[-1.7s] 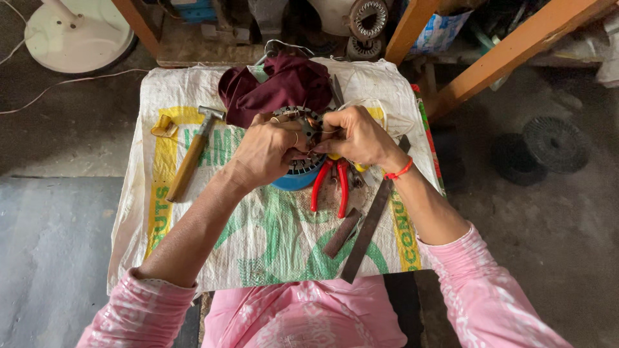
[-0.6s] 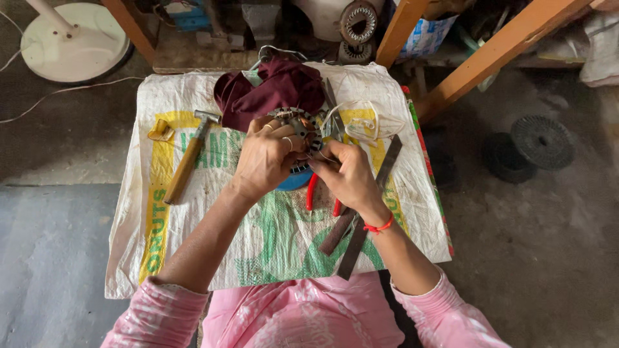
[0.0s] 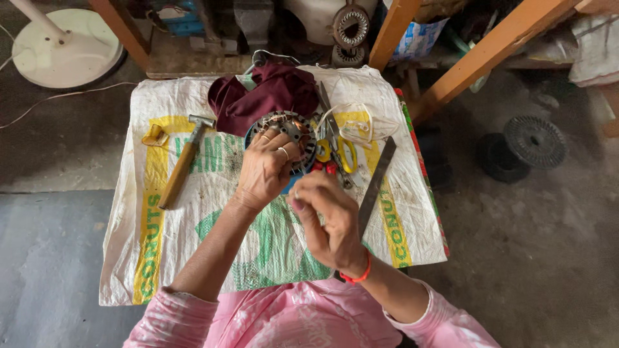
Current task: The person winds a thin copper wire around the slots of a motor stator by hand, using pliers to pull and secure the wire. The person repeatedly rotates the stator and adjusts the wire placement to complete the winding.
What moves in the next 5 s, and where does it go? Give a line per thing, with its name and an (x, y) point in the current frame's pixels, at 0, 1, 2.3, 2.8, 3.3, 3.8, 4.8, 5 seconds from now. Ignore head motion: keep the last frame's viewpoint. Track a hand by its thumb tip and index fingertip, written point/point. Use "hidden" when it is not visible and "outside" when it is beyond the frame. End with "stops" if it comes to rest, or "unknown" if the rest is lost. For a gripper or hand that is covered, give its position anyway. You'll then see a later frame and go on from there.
thin white binding thread: (295, 179) (310, 166) (319, 175) (317, 167) (315, 169) stops
left hand: (289, 160)/(294, 156) (286, 158)/(292, 152) (275, 152)/(278, 144) stops
right hand: (292, 198)/(292, 199) (318, 126)/(308, 122) (359, 192)/(355, 185) (331, 202)/(342, 200) (338, 211)/(340, 213) (337, 170)/(344, 168) (335, 164)/(345, 161) (333, 164)/(342, 160)

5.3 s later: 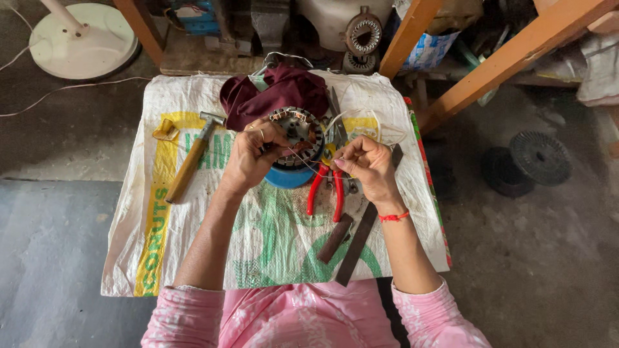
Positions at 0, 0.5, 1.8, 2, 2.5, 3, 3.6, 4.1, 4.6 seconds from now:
right hand: (338, 162)/(349, 158) (345, 158)/(353, 155) (349, 159)/(357, 157) (348, 163)/(356, 162) (346, 150)/(351, 145) (328, 158)/(330, 156) (340, 156)/(343, 153) (346, 151)/(350, 149) (347, 150)/(352, 149)

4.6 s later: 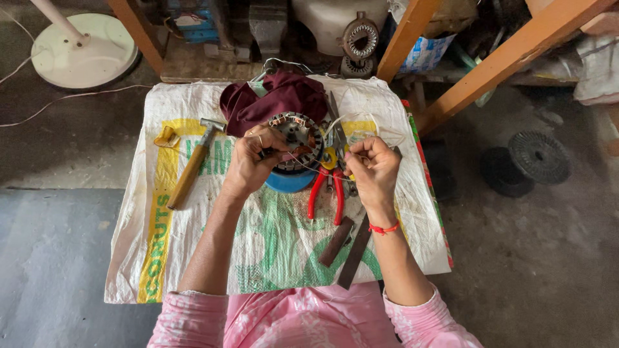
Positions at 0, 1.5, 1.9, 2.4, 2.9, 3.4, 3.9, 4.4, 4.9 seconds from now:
thin white binding thread: (319, 172) (308, 170) (301, 166) (317, 181) (314, 183) (314, 181) (313, 179) (309, 171) (302, 168)
right hand: (346, 153)/(351, 152) (321, 168)/(326, 169) (311, 168)/(317, 166) (310, 140)/(305, 130) (307, 143)/(303, 131) (303, 142)/(300, 131) (304, 140)/(301, 131) (321, 140)/(325, 139) (307, 180)/(316, 176)

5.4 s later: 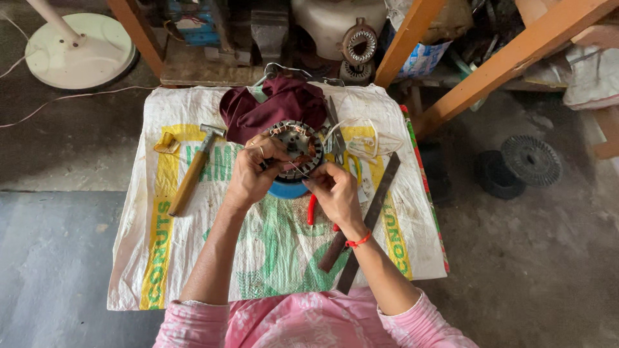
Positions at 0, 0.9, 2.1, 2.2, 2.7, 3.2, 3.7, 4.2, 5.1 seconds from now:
thin white binding thread: (301, 171) (299, 166) (311, 176) (310, 175) (311, 174) (310, 168) (307, 166) (327, 158) (306, 170)
right hand: (306, 182)/(312, 180) (296, 174)/(307, 167) (308, 143)/(302, 133) (305, 146)/(296, 135) (302, 146)/(297, 137) (307, 139)/(299, 136) (310, 134)/(314, 127) (376, 121)/(382, 118) (322, 149)/(327, 146)

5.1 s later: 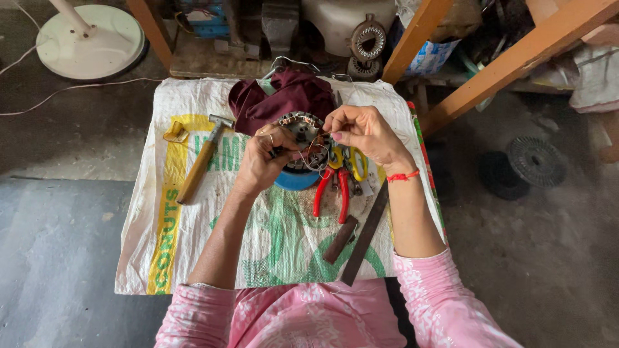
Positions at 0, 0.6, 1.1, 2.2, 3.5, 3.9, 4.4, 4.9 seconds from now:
thin white binding thread: (315, 159) (315, 159) (322, 158) (313, 169) (317, 166) (322, 168) (340, 164) (326, 172)
right hand: (332, 139)/(338, 136) (329, 138)/(334, 137) (364, 137)/(367, 133) (321, 165)/(324, 164) (310, 188)/(321, 186) (317, 196)/(320, 202) (371, 196)/(371, 192) (347, 180)/(366, 174)

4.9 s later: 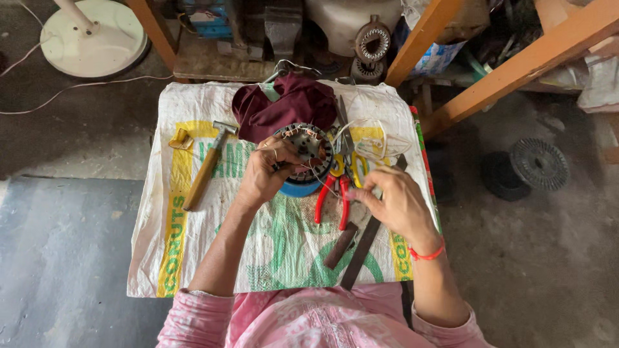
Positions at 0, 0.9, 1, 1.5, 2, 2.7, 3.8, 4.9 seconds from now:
thin white binding thread: (327, 188) (308, 175) (312, 168) (307, 166) (323, 198) (325, 200) (322, 173) (317, 178)
right hand: (347, 198)/(367, 191) (307, 182)/(308, 188) (318, 170)/(316, 178) (328, 150)/(324, 165) (319, 140)/(319, 158) (337, 155)/(340, 176) (340, 163)/(342, 173) (327, 190)/(333, 198)

